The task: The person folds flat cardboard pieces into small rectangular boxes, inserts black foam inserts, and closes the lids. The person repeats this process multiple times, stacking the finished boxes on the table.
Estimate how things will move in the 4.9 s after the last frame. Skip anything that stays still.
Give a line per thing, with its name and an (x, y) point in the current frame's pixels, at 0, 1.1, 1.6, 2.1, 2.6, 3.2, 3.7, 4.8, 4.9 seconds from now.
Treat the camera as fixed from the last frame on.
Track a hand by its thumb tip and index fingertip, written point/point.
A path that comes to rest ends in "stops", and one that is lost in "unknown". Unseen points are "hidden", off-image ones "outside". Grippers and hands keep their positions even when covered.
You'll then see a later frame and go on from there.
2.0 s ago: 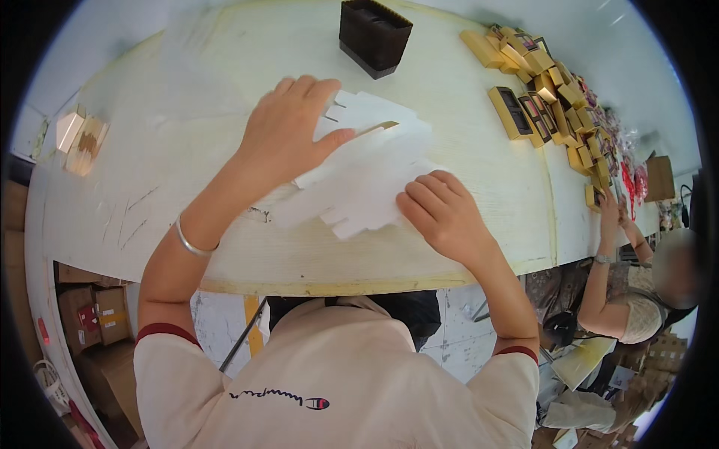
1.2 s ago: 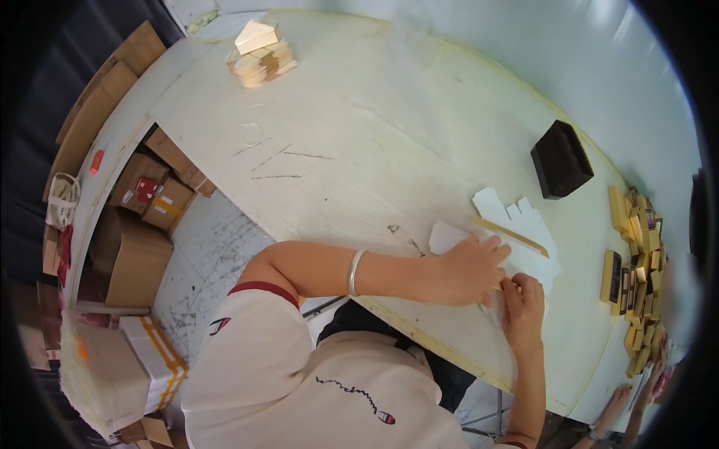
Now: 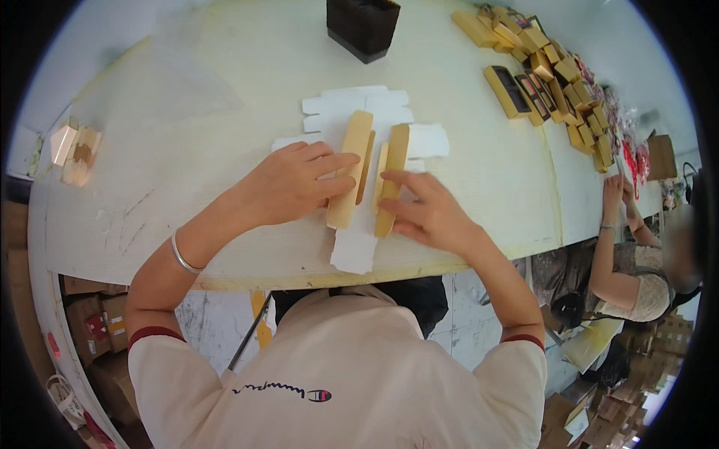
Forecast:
gold and white cardboard box: (366, 180) (374, 168) (370, 162) (361, 160) (367, 143) (364, 135) (359, 163) (350, 149) (351, 151)
left hand: (323, 195)/(354, 180) (349, 222)/(355, 210) (356, 204)/(355, 199) (358, 209)/(361, 201) (379, 192)/(375, 176) (327, 176)/(343, 145) (342, 217)/(344, 195) (346, 199)/(349, 192) (342, 194)/(350, 183)
right hand: (393, 227)/(384, 205) (382, 210)/(384, 202) (374, 211)/(366, 180) (384, 219)/(377, 193) (388, 198)/(380, 181) (414, 155)/(413, 148) (411, 199)/(389, 172) (374, 206)/(372, 188) (370, 194)/(374, 182)

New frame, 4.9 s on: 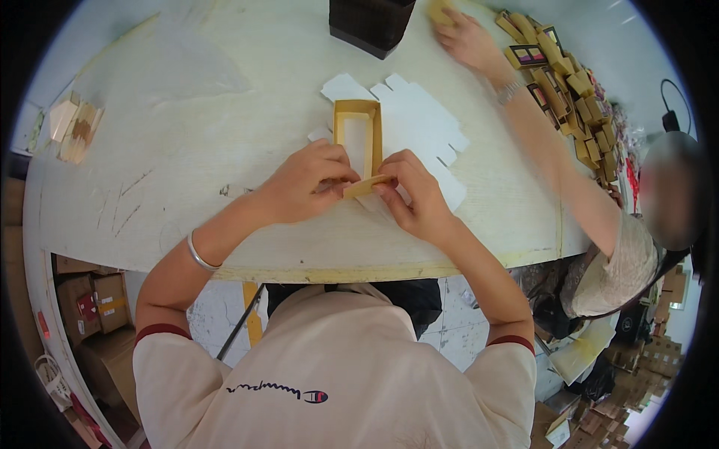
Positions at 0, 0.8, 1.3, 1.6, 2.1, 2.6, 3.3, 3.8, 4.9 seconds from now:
gold and white cardboard box: (358, 146) (363, 138) (374, 141) (376, 156) (378, 154) (381, 164) (402, 181) (393, 188) (388, 169)
dark plastic tray insert: hidden hidden hidden outside outside (453, 109) (414, 178) (397, 183) (388, 165)
left hand: (346, 190)/(355, 179) (353, 187)/(357, 178) (351, 189)/(348, 167) (351, 185)/(366, 140) (348, 186)/(361, 119) (351, 190)/(367, 126) (357, 200)/(373, 148) (357, 192)/(390, 148) (384, 185)/(402, 146)
right hand: (375, 192)/(380, 180) (369, 187)/(371, 180) (397, 164)/(392, 148) (444, 105)/(448, 85) (393, 15)/(400, 5) (523, 95)/(510, 117) (449, 199)/(452, 156) (417, 230)/(426, 171) (380, 226)/(398, 176)

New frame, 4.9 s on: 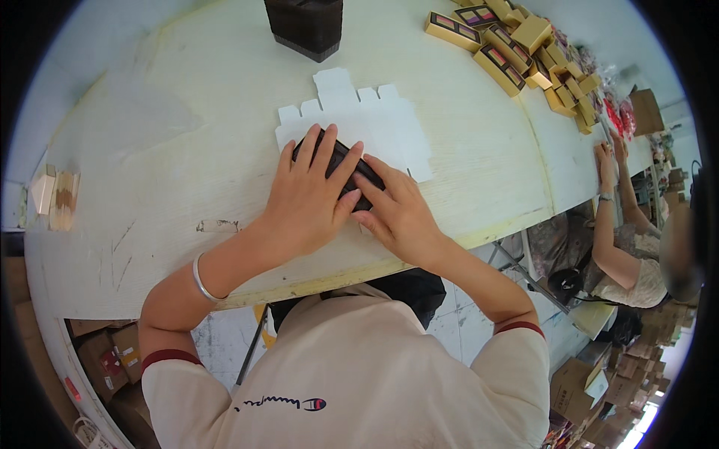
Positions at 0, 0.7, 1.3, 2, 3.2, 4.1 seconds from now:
gold and white cardboard box: (339, 175) (467, 79) stops
gold and white cardboard box: (359, 135) (347, 160) (343, 165) (336, 161) (353, 165) (337, 153)
dark plastic tray insert: (339, 171) (471, 73) stops
stack of flat white box blanks: (353, 148) (346, 163) (337, 163) stops
left hand: (347, 189)/(356, 145) (304, 234)/(313, 184) (325, 219)/(326, 206) (327, 213)/(328, 190) (307, 144)/(317, 122) (327, 192)/(329, 182)
right hand: (352, 231)/(359, 177) (485, 106)/(486, 79) (377, 218)/(375, 201) (364, 194)/(365, 180) (402, 226)/(401, 192) (368, 194)/(365, 182)

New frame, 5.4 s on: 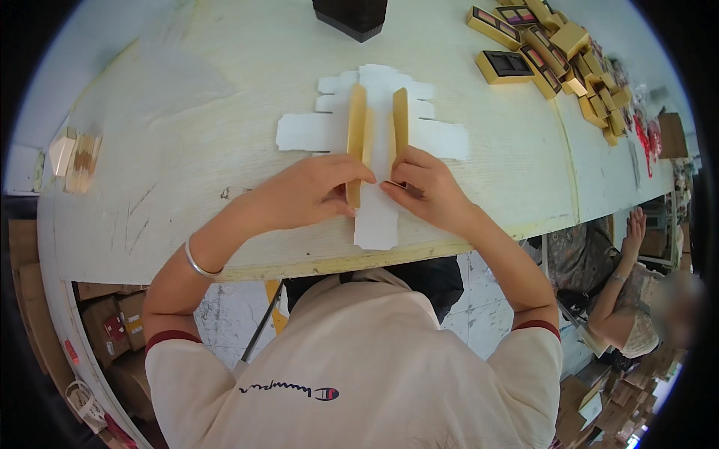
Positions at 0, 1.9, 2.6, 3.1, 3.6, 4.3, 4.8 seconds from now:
gold and white cardboard box: (377, 155) (380, 143) (370, 156) (363, 137) (355, 141) (354, 131) (358, 132)
left hand: (352, 201)/(367, 185) (344, 185)/(347, 174) (348, 206)/(350, 185) (357, 185)/(357, 177) (353, 183)/(360, 170) (356, 185)/(352, 168) (356, 197)/(378, 125)
right hand: (391, 194)/(392, 179) (396, 174)/(384, 153) (410, 193)/(393, 180) (386, 201)/(377, 170) (371, 178)/(380, 150) (375, 186)/(368, 174) (402, 4)/outside

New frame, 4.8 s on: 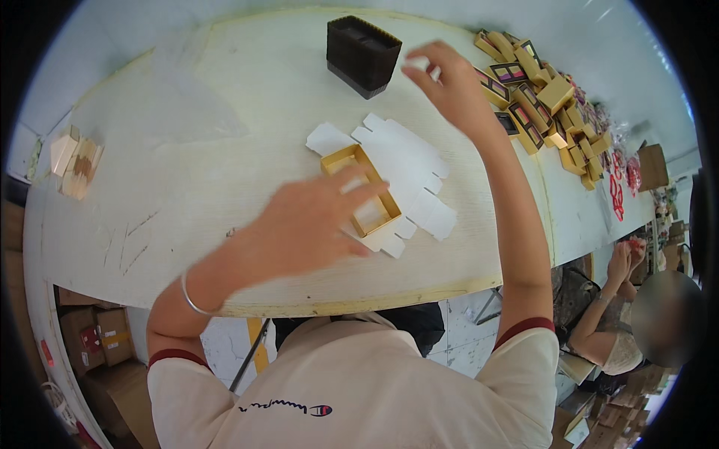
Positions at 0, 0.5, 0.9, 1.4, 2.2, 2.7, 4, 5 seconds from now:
gold and white cardboard box: (361, 190) (362, 194) (372, 206) (383, 220) (382, 217) (503, 108) (504, 94) (504, 94)
gold and white cardboard box: (395, 174) (395, 174) (395, 174) (395, 174) (395, 174) (375, 186) (366, 175) (372, 210)
dark plastic tray insert: (364, 34) (363, 29) (426, 197) (385, 212) (381, 213) (504, 105) (507, 91) (507, 91)
left hand: (355, 248)/(379, 185) (336, 196)/(370, 151) (347, 228)/(361, 171) (349, 233)/(379, 183) (370, 249)/(387, 183) (338, 252)/(354, 194) (358, 181)/(351, 177) (381, 224)/(391, 189)
right hand: (408, 69)/(409, 61) (370, 49)/(382, 41) (494, 176)/(491, 197) (425, 241)/(422, 207) (383, 271)/(397, 219) (503, 133)/(513, 103) (377, 193)/(388, 196) (385, 230)/(393, 220)

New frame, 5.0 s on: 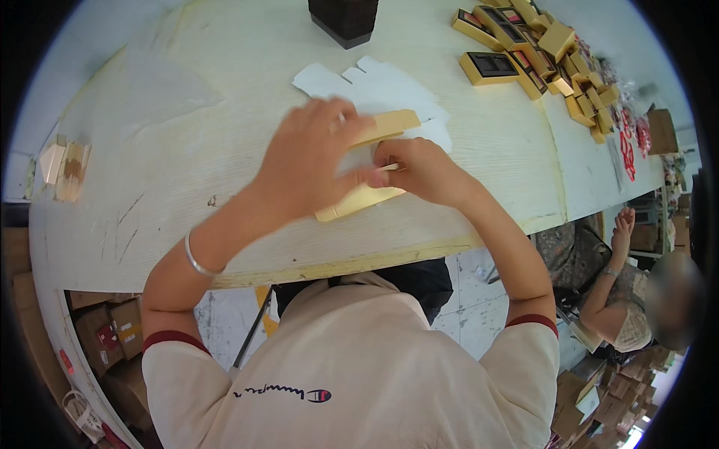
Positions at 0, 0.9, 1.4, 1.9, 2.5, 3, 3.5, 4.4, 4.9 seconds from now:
gold and white cardboard box: (362, 163) (350, 145) (366, 154) (363, 146) (355, 142) (355, 136) (358, 139) (353, 154) (344, 143)
left hand: (367, 174)/(375, 136) (318, 107)/(324, 85) (324, 176)/(354, 165) (349, 193)/(358, 176) (356, 189)/(355, 188) (361, 168)/(353, 169) (347, 190)/(346, 179) (334, 211)/(329, 200) (345, 196)/(352, 179)
right hand: (376, 183)/(384, 171) (382, 170)/(378, 162) (404, 177)/(389, 161) (369, 195)/(373, 178) (372, 242)/(366, 199) (366, 164)/(373, 157) (373, 200)/(363, 181) (393, 186)/(376, 170) (364, 190)/(365, 178)

